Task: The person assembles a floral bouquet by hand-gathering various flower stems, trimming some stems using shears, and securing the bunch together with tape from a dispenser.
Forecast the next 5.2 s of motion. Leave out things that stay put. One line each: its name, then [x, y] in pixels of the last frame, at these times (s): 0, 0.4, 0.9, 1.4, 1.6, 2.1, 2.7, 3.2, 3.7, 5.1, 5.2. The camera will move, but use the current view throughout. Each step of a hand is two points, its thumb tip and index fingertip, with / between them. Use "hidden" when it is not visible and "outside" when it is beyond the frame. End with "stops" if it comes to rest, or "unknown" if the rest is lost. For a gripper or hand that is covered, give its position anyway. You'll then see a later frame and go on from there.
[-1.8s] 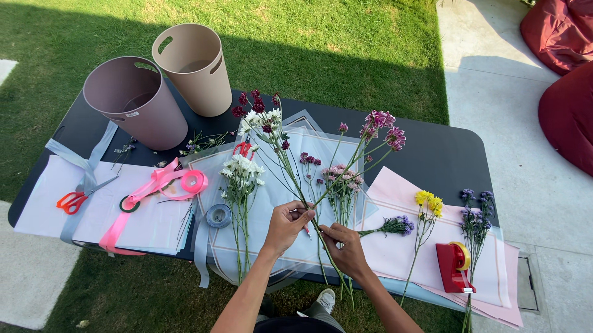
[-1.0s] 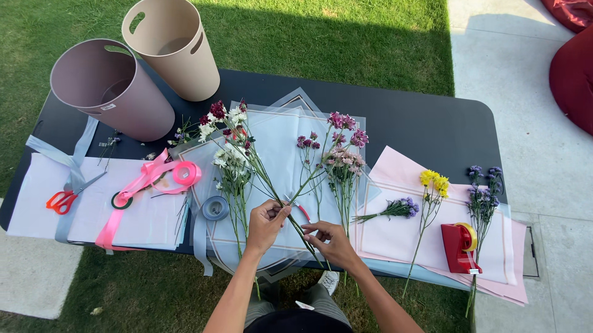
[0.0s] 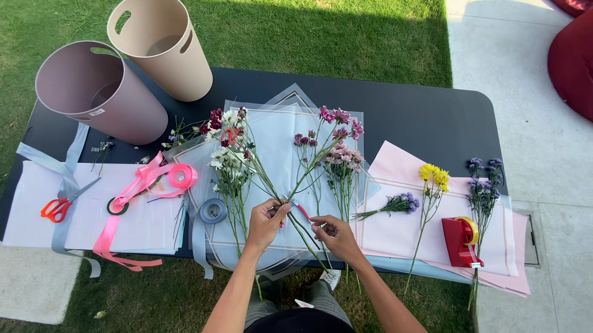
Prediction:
mixed flower bouquet: [282, 197] [277, 206] [281, 203] [315, 194] [315, 192] [319, 186] [322, 183] [324, 182] [324, 182] [330, 181] [330, 181]
pale pink flower stem: [345, 196] [347, 199] [367, 193] [302, 180] hidden hidden hidden hidden hidden hidden hidden
left hand: [287, 205]/[288, 205] [283, 214]/[285, 215] [287, 211]/[289, 210] [321, 210]/[324, 213] [323, 211]/[326, 206] [325, 209]/[331, 208] [330, 207]/[335, 206] [332, 204]/[330, 210] [331, 206]/[332, 211] [336, 200]/[338, 208] [336, 199]/[335, 209]
right hand: [313, 228]/[310, 219] [345, 242]/[351, 242] [366, 235]/[362, 235] [331, 223]/[325, 216] [330, 224]/[323, 218] [331, 227]/[326, 224] [332, 225]/[328, 222] [330, 232]/[328, 236] [331, 233]/[324, 231] [337, 225]/[335, 224] [335, 224]/[334, 225]

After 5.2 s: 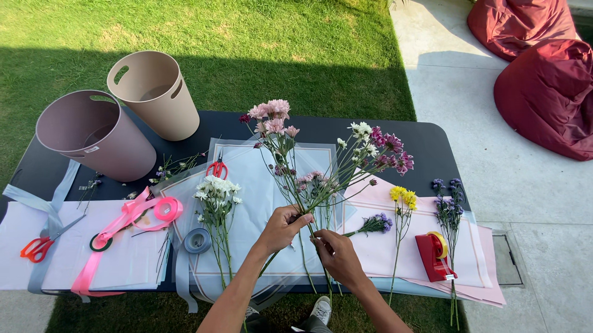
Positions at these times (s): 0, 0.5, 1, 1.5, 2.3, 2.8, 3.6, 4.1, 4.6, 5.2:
mixed flower bouquet: [306, 200] [306, 199] [311, 198] [308, 199] [304, 199] [301, 202] [268, 226] [248, 227] [186, 245] [180, 235]
white flower stem: [221, 227] [221, 227] [221, 227] [221, 227] [221, 227] [221, 227] [221, 227] [221, 227] [216, 229] [242, 205]
left hand: [311, 215]/[312, 225] [310, 216]/[306, 229] [313, 214]/[310, 226] [311, 214]/[311, 227] [309, 212]/[318, 216] [307, 215]/[305, 226] [272, 236]/[277, 244] [253, 238]/[258, 245] [191, 254]/[200, 262] [185, 246]/[193, 253]
right hand: [313, 240]/[312, 241] [318, 240]/[319, 243] [307, 242]/[308, 246] [312, 245]/[310, 248] [320, 241]/[319, 240] [312, 242]/[310, 242] [327, 263]/[331, 263] [299, 249]/[302, 247] [222, 263]/[229, 264] [247, 241]/[245, 243]

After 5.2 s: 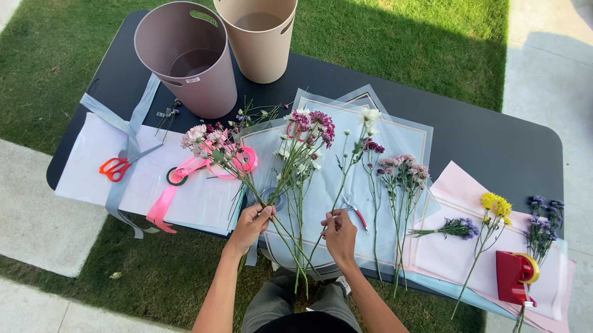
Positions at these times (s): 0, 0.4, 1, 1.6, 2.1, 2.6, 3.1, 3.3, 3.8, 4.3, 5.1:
mixed flower bouquet: [265, 194] [324, 183] [380, 186] [400, 188] [435, 213] [478, 236] [490, 245] [499, 248] [543, 253] [538, 243] [534, 245]
white flower stem: [343, 182] [324, 173] hidden hidden hidden hidden hidden hidden hidden hidden hidden
purple flower stem: [536, 252] [536, 252] [536, 252] [536, 252] [536, 252] [522, 252] [538, 255] outside [526, 213] [509, 202] [517, 201]
left hand: [269, 207]/[276, 215] [325, 198]/[334, 205] [384, 212]/[393, 213] [403, 210]/[402, 220] [435, 229]/[433, 237] [480, 251]/[480, 260] [496, 263]/[489, 271] [501, 263]/[501, 271] [542, 275]/[539, 288] [531, 261]/[529, 273] [544, 268]/[535, 281]
right hand: [330, 217]/[327, 217] [337, 215]/[334, 215] [378, 221]/[376, 207] [390, 222]/[385, 221] [462, 264]/[459, 256] [514, 292]/[513, 291] [528, 295]/[522, 301] [585, 307]/[576, 303] [552, 284]/[552, 283] [544, 273]/[544, 271] [525, 275]/[520, 273]

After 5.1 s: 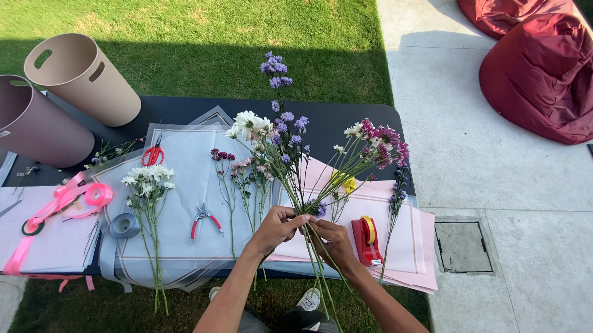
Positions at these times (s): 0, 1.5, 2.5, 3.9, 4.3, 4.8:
mixed flower bouquet: [303, 199] [273, 205] [280, 200] [230, 221] [200, 219] [190, 205]
yellow flower stem: [339, 208] [288, 197] [281, 184] hidden hidden hidden
pale pink flower stem: [247, 205] [247, 205] [247, 205] [247, 205] [251, 209] [262, 181]
left hand: [310, 216]/[307, 230] [281, 223]/[290, 229] [287, 222]/[290, 227] [233, 239]/[240, 245] [206, 236]/[210, 241] [195, 223]/[198, 230]
right hand: [308, 228]/[300, 228] [295, 240]/[293, 238] [287, 232]/[278, 231] [290, 236]/[290, 233] [254, 240]/[259, 238] [255, 221]/[252, 222]

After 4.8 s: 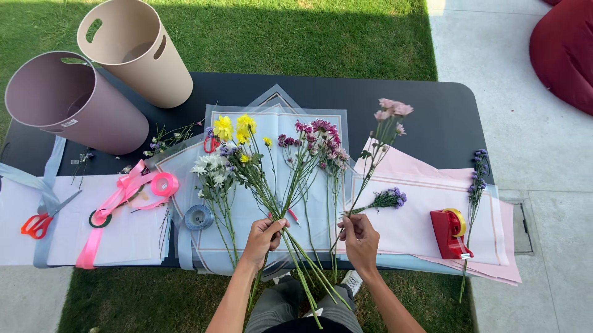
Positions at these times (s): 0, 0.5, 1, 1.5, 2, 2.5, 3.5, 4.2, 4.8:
mixed flower bouquet: [277, 202] [288, 195] [295, 192] [308, 192] [307, 179] [307, 182] [307, 180] [307, 185] [286, 190]
pale pink flower stem: [365, 180] [278, 199] hidden hidden hidden hidden hidden hidden hidden
left hand: [284, 221]/[288, 229] [297, 213]/[297, 231] [304, 219]/[297, 234] [311, 228]/[314, 229] [309, 213]/[308, 219] [309, 217]/[297, 227] [314, 208]/[298, 222] [315, 216]/[315, 228] [288, 219]/[302, 222]
right hand: [348, 219]/[344, 220] [303, 228]/[300, 230] [313, 218]/[303, 209] [302, 219]/[295, 218] [303, 204]/[297, 199] [303, 208]/[325, 210] [309, 243]/[308, 232] [314, 227]/[313, 237] [297, 215]/[291, 215]

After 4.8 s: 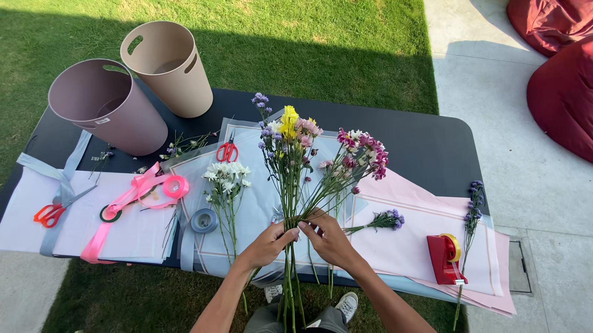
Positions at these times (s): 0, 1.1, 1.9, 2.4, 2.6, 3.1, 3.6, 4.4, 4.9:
mixed flower bouquet: [293, 199] [265, 201] [286, 196] [292, 196] [291, 197] [290, 194] [280, 199] [282, 201] [293, 198]
dark magenta flower stem: hidden [365, 156] [275, 170] hidden hidden hidden hidden hidden hidden
pale pink flower stem: [330, 206] [330, 206] [330, 206] [330, 206] [330, 206] [330, 206] [330, 206] [372, 175] [294, 194]
left hand: [292, 227]/[305, 231] [273, 217]/[273, 231] [296, 222]/[295, 233] [300, 240]/[283, 247] [300, 239]/[279, 246] [296, 224]/[284, 242] [287, 222]/[286, 239] [294, 223]/[291, 241] [304, 226]/[318, 223]
right hand: [302, 223]/[296, 223] [322, 226]/[320, 224] [302, 220]/[295, 219] [292, 227]/[279, 226] [290, 228]/[277, 226] [287, 219]/[274, 217] [328, 242]/[336, 241] [339, 234]/[337, 234] [306, 249]/[306, 247]

